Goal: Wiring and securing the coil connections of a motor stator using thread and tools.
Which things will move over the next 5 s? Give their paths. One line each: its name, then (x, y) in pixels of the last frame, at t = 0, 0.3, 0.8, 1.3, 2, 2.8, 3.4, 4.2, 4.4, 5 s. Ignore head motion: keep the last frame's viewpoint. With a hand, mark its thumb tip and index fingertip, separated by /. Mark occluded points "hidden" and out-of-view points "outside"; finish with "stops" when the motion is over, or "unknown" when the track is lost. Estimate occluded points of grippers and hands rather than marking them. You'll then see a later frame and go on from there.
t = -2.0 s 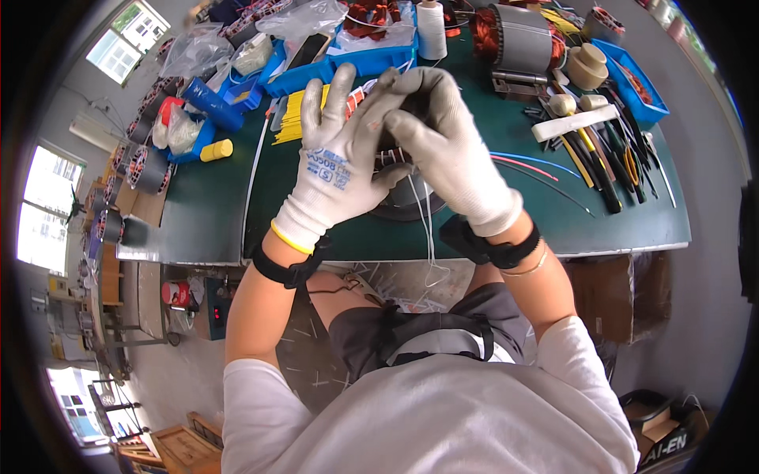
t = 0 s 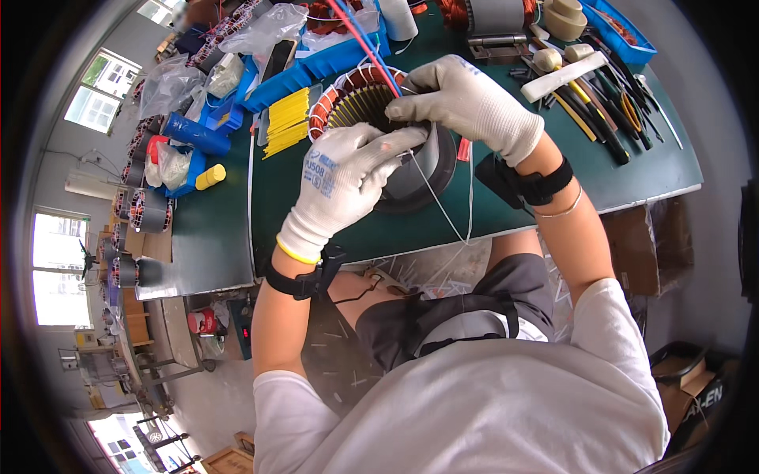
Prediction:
white binding thread: (451, 223) (453, 223) (462, 233) (455, 235) (431, 229) (449, 203) (436, 205) (419, 214) (419, 209) (448, 189)
dark flat hand tool: hidden hidden hidden hidden hidden (474, 175) (430, 141) (449, 166) (465, 173) (467, 183)
left hand: (398, 158)/(415, 140) (392, 158)/(412, 127) (390, 161)/(376, 107) (394, 154)/(411, 144) (383, 163)/(409, 151) (392, 156)/(397, 134) (384, 147)/(385, 123) (391, 157)/(378, 104) stops
right hand: (388, 107)/(395, 104) (401, 114)/(414, 105) (400, 137)/(408, 118) (409, 116)/(408, 108) (424, 193)/(399, 206) (475, 216)/(465, 211) (412, 183)/(402, 162) (445, 180)/(438, 170) (467, 183)/(451, 160) (470, 193)/(462, 167)

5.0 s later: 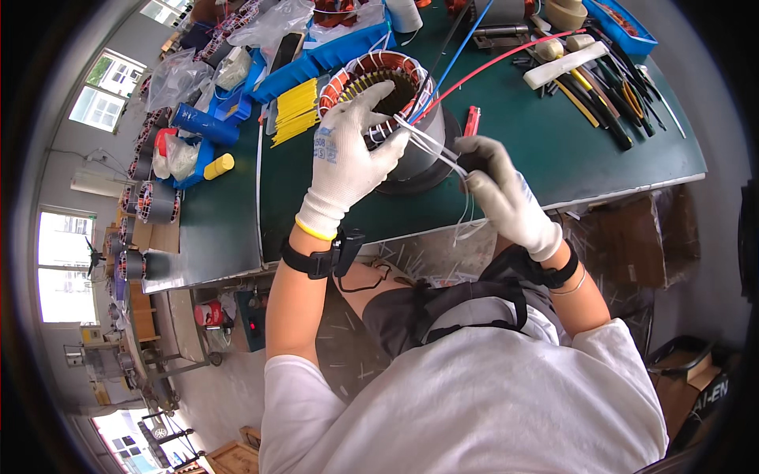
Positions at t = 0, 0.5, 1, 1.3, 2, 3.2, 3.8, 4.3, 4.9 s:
white binding thread: (454, 167) (442, 176) (500, 174) (509, 221) (428, 228) (463, 202) (441, 239) (438, 246) (454, 167)
dark flat hand tool: (472, 161) hidden hidden hidden hidden (480, 103) (427, 89) (419, 40) outside
left hand: (402, 135)/(388, 90) (403, 133)/(389, 89) (404, 135)/(392, 90) (406, 136)/(394, 89) (397, 140)/(408, 119) (405, 133)/(402, 114) (411, 138)/(401, 120) (408, 136)/(405, 122) (406, 139)/(409, 114)
right hand: (476, 170)/(467, 147) (460, 186)/(452, 173) (628, 222)/(625, 205) (624, 284)/(622, 278) (415, 116)/(389, 140) (453, 134)/(456, 91) (408, 123)/(406, 113) (387, 75)/(393, 72) outside

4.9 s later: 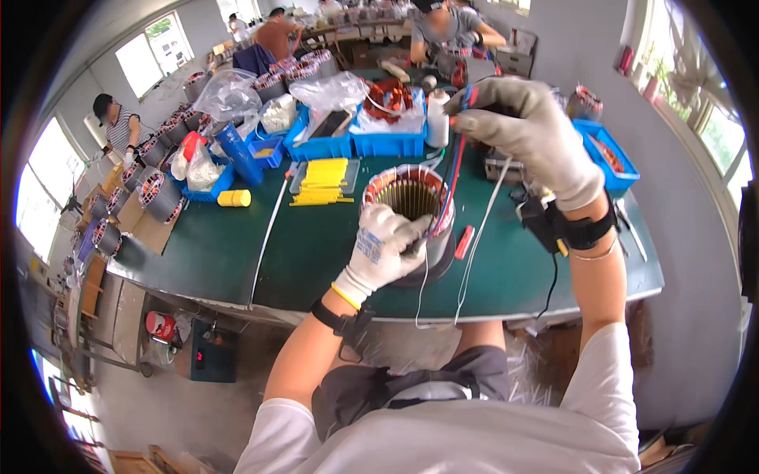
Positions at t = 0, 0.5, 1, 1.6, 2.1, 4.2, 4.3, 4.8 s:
white binding thread: (465, 273) (426, 288) (427, 309) (436, 279) (423, 286) (418, 267) (416, 270) (424, 269)
dark flat hand tool: (498, 113) (472, 255) (431, 249) (447, 184) (451, 260) hidden hidden hidden
left hand: (419, 242)/(429, 224) (410, 240)/(422, 208) (410, 233)/(415, 194) (411, 231)/(422, 172) (411, 240)/(407, 200) (417, 241)/(417, 234) stops
right hand: (472, 133)/(465, 122) (456, 272)/(444, 252) (422, 268)/(417, 259) (438, 195)/(435, 183) (448, 273)/(448, 266) (433, 298)/(423, 279) (437, 311)/(428, 292) (426, 288)/(413, 287)

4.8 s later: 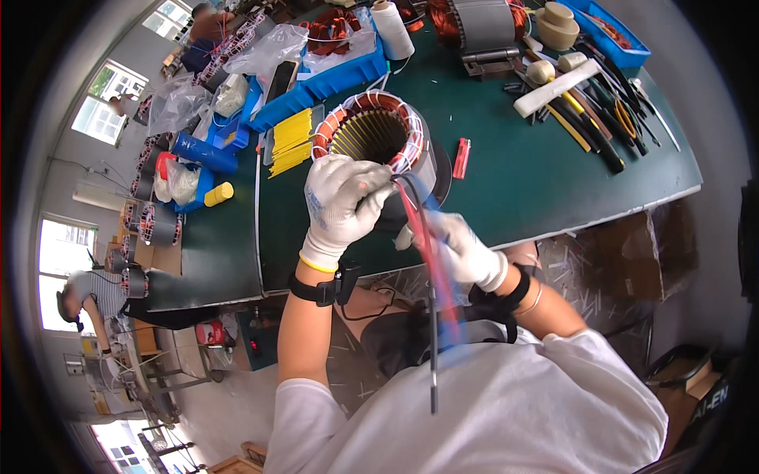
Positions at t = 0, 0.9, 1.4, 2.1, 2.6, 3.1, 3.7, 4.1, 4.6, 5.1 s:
white binding thread: (403, 216) (400, 210) (535, 239) (439, 227) (436, 236) (533, 198) (415, 227) (426, 254) (421, 244) (428, 232)
dark flat hand tool: hidden (413, 219) (468, 166) hidden hidden hidden (452, 194) hidden hidden hidden
left hand: (391, 188)/(385, 179) (406, 182)/(396, 161) (397, 187)/(383, 163) (390, 185)/(311, 134) (389, 185)/(388, 161) (382, 189)/(389, 166) (371, 188)/(379, 170) (364, 186)/(375, 170) (393, 224)/(376, 213) (392, 190)/(389, 166)
right hand: (411, 240)/(396, 241) (418, 242)/(406, 240) (453, 196)/(436, 170) (403, 187)/(378, 151) (446, 195)/(432, 190) (667, 249)/(670, 232) (412, 223)/(401, 218) (413, 175)/(396, 196) (403, 211)/(391, 226) (427, 143)/(412, 166)

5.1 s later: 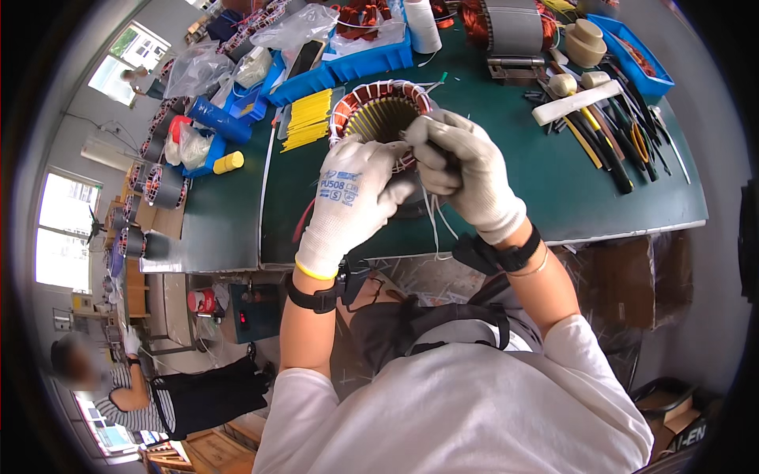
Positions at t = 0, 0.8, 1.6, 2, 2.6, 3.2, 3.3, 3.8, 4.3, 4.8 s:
white binding thread: (434, 219) (397, 177) (425, 193) (506, 179) (427, 217) (431, 237) (433, 197) (443, 236) (438, 230) (480, 208)
dark flat hand tool: hidden (437, 166) hidden hidden (452, 182) hidden hidden hidden hidden (528, 159)
left hand: (403, 175)/(403, 151) (378, 181)/(379, 154) (372, 175)/(392, 133) (370, 179)/(401, 147) (374, 177)/(397, 154) (371, 178)/(388, 158) (370, 177)/(385, 158) (371, 180)/(395, 161) (402, 173)/(399, 141) (398, 170)/(392, 150)
right hand: (444, 133)/(427, 153) (430, 187)/(417, 179) (473, 179)/(467, 164) (645, 213)/(644, 185) (425, 184)/(447, 162) (422, 182)/(427, 163) (434, 206)/(431, 195) (423, 185)/(407, 196) (429, 177)/(412, 184) (516, 169)/(521, 158)

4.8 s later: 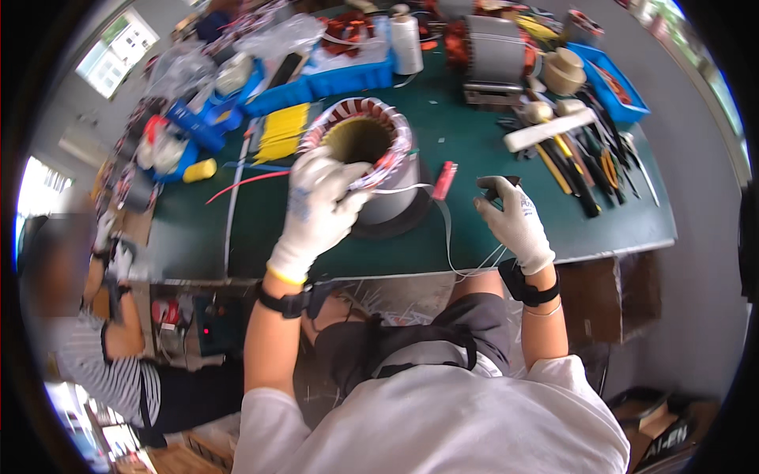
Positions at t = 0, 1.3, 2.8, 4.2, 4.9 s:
white binding thread: (448, 231) (461, 221) (433, 278) (440, 222) (422, 206)
dark flat hand tool: (498, 185) (479, 90) (449, 133) (413, 113) (413, 117)
left hand: (370, 192)/(365, 172) (387, 183)/(383, 161) (393, 185)/(385, 163) (352, 194)/(359, 176) (352, 195)/(371, 184)
right hand: (485, 194)/(491, 184) (463, 129)/(450, 120) (403, 148)/(411, 136) (389, 144)/(384, 143) (378, 165)/(384, 162)

